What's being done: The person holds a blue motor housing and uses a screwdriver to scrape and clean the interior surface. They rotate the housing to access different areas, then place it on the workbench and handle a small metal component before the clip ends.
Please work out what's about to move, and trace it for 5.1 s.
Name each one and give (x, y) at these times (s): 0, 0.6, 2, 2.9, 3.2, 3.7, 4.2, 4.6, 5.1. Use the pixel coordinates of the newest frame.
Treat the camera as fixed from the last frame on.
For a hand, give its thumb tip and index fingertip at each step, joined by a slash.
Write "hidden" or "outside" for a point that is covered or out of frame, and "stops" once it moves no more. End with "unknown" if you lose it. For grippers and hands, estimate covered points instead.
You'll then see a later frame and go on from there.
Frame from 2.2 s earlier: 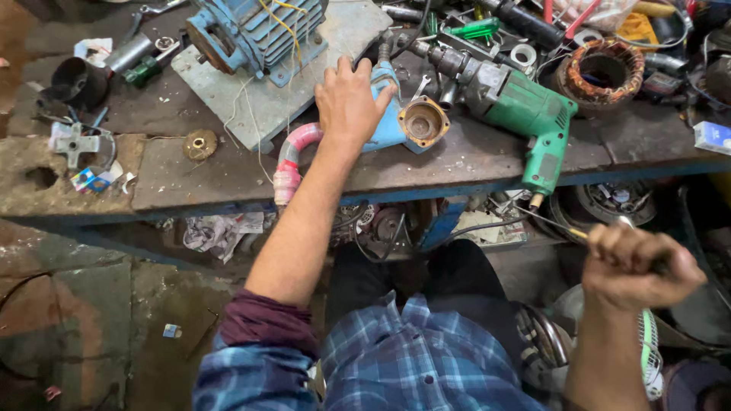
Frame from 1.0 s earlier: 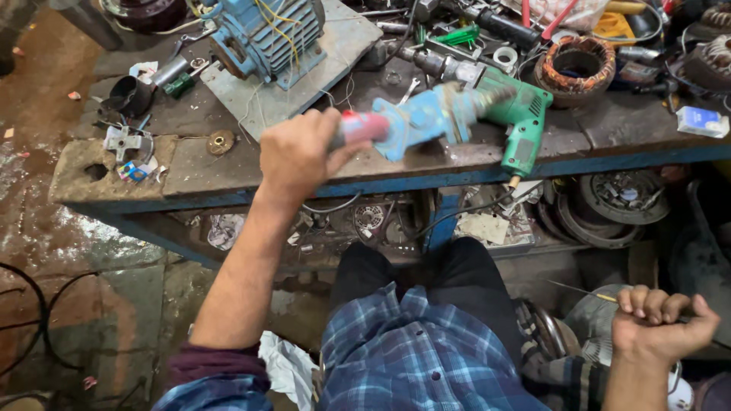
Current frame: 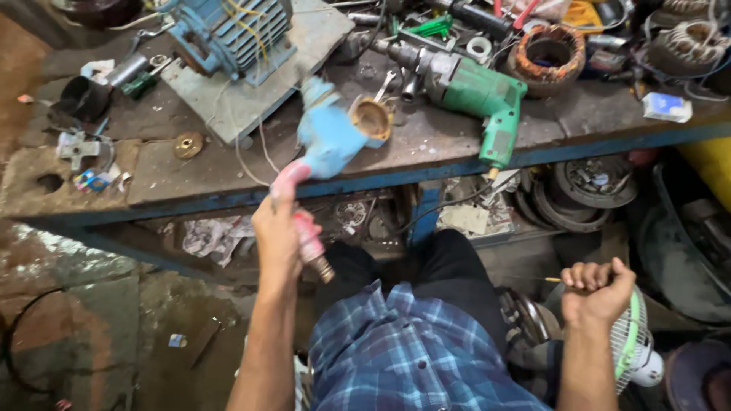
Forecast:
blue pump housing with pink-taped pipe: (327, 146) (312, 165) (318, 154) (318, 154) (311, 163) (307, 159) (282, 131) stops
black and yellow screwdriver: (556, 280) (518, 262) (472, 153) (378, 94) (375, 95) (371, 84) stops
white string: (258, 131) (258, 131) (258, 131) (258, 131) (258, 131) (258, 131) (258, 131) (257, 49) (200, 84)
left hand: (287, 182)/(303, 179) (247, 187)/(262, 206) (394, 311)/(394, 309) (268, 209)/(234, 197) (256, 207)/(240, 190) (256, 204)/(237, 185) (255, 138)/(216, 108) (249, 37)/(226, 26) outside
right hand: (621, 261)/(606, 285) (579, 242)/(569, 270) (619, 153)/(554, 164) (418, 163)/(428, 161) (412, 161)/(417, 152) (413, 157)/(420, 154) (409, 253)/(410, 247) (449, 270)/(451, 266) (454, 266)/(454, 263)

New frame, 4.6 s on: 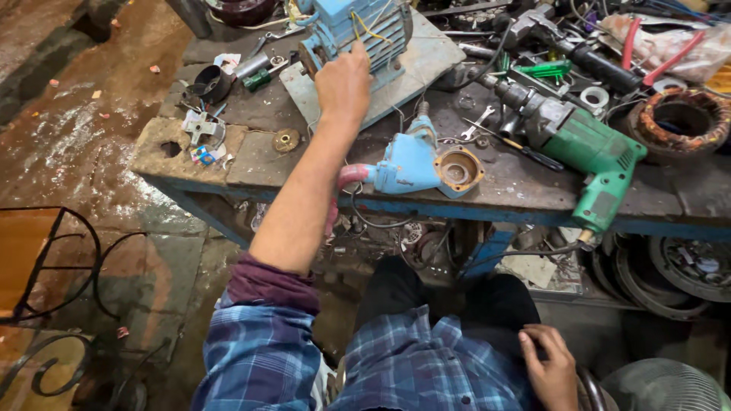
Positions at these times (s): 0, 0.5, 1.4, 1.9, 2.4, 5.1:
white string: (383, 86) (330, 111) (429, 97) (457, 117) (347, 138) (388, 113)
left hand: (376, 73)/(359, 62) (332, 22)/(328, 28) (463, 21)/(451, 30) (519, 204)/(515, 204) (319, 135)/(314, 138) (527, 62)/(517, 62)
right hand: (523, 334)/(526, 331) (530, 331)/(530, 328) (541, 342)/(543, 339) (538, 348)/(539, 345) (531, 341)/(533, 339) (587, 403)/(592, 398)

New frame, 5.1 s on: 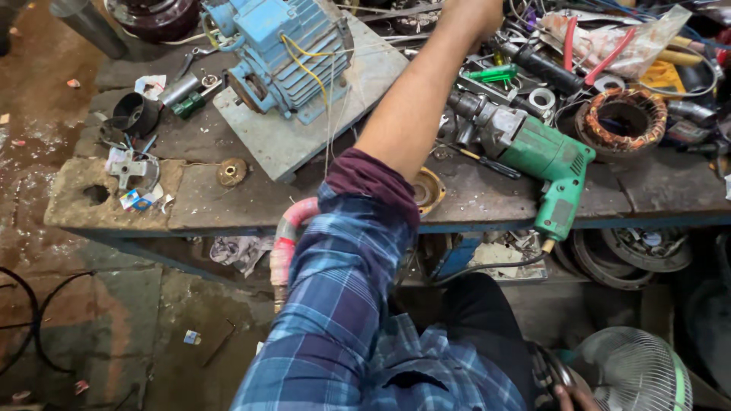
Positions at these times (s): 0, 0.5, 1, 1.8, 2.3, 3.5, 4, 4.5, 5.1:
white string: (333, 108) (310, 111) (261, 116) (320, 121) (328, 119) (343, 73) (340, 64) (336, 53) (318, 138)
green electric drill with black cord: (537, 148) (537, 148) (537, 148) (537, 148) (537, 148) (537, 148) (498, 120) (475, 102) (475, 102)
right hand: (556, 370)/(560, 364) (543, 342)/(543, 340) (401, 110)/(415, 100) outside outside (374, 55)/(380, 56) unknown

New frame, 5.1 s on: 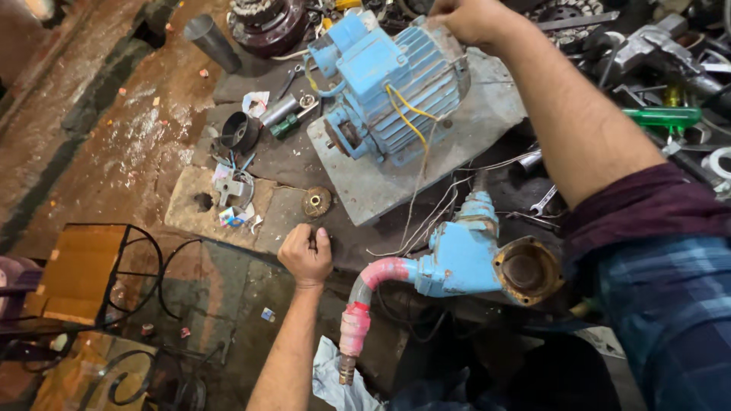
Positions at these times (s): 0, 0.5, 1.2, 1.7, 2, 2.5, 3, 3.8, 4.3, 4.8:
blue pump housing with pink-taped pipe: (459, 263) (459, 263) (459, 263) (459, 263) (459, 263) (459, 263) (459, 263) (459, 263) (491, 255) (488, 236)
white string: (425, 188) (432, 179) (428, 155) (418, 169) (469, 175) (457, 187) (474, 174) (428, 173) (419, 191) (414, 200)
green electric drill with black cord: (670, 205) (670, 205) (670, 205) (670, 205) (631, 190) (668, 152) stops
left hand: (323, 226)/(315, 240) (326, 225)/(319, 238) (331, 219)/(321, 227) (326, 216)/(317, 226) (329, 216)/(320, 228) (327, 213)/(318, 226) (454, 195)/(442, 191) (366, 173)/(367, 185) (357, 206)/(362, 216) (355, 205)/(359, 218)

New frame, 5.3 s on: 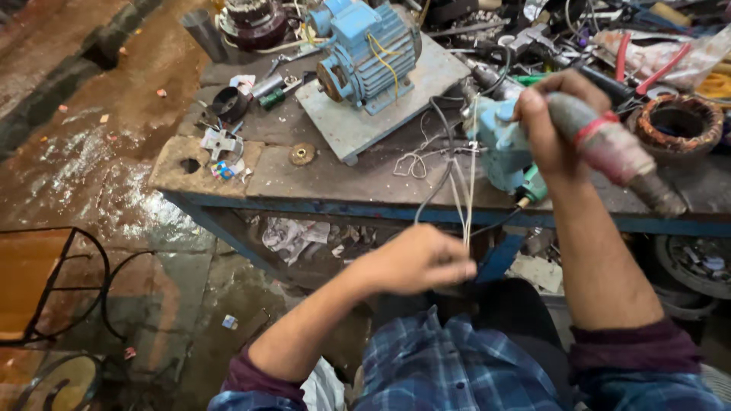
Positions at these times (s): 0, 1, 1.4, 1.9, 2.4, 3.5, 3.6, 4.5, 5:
blue pump housing with pink-taped pipe: (520, 135) (526, 140) (530, 137) (530, 149) (544, 150) (541, 161) (542, 163) (550, 170) (543, 180)
white string: (464, 194) (346, 197) (430, 165) (425, 164) (425, 143) (440, 159) (446, 159) (418, 163) (411, 153)
left hand: (468, 268)/(444, 269) (221, 191)/(212, 182) (431, 148)/(410, 136) (444, 112)/(444, 127) (394, 128)/(398, 139) (440, 129)/(429, 132) (445, 127)/(433, 124) (457, 118)/(449, 122) (453, 114)/(448, 117)
right hand: (525, 91)/(529, 103) (561, 84)/(564, 93) (576, 90)/(576, 94) (578, 114)/(581, 124) (594, 114)/(592, 123) (596, 151)/(594, 156) (599, 155)/(596, 160) (629, 161)/(623, 163) (625, 189)/(623, 187)

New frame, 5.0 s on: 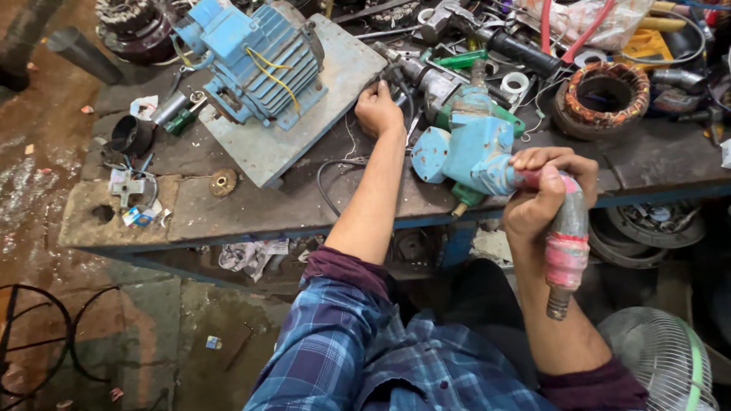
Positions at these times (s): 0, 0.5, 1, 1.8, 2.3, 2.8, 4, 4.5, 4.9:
blue pump housing with pink-taped pipe: (482, 155) (490, 158) (493, 160) (491, 155) (492, 156) (493, 156) (475, 129) (405, 177) (395, 167)
white string: (349, 137) (354, 141) (354, 144) (390, 67) (393, 57) (361, 95) (370, 158) (380, 107) (379, 104)
left hand: (385, 83)/(382, 87) (385, 83)/(384, 87) (385, 79)/(385, 87) (404, 80)/(403, 80) (384, 63)/(383, 62) (391, 63)/(388, 55) (377, 44)/(372, 48) stops
right hand: (553, 172)/(555, 166) (553, 177)/(556, 171) (554, 177)/(556, 172) (556, 183)/(560, 173) (555, 185)/(561, 177) (552, 186)/(556, 178) (548, 103)/(541, 114) (470, 102)/(460, 122) (428, 117)/(426, 125)

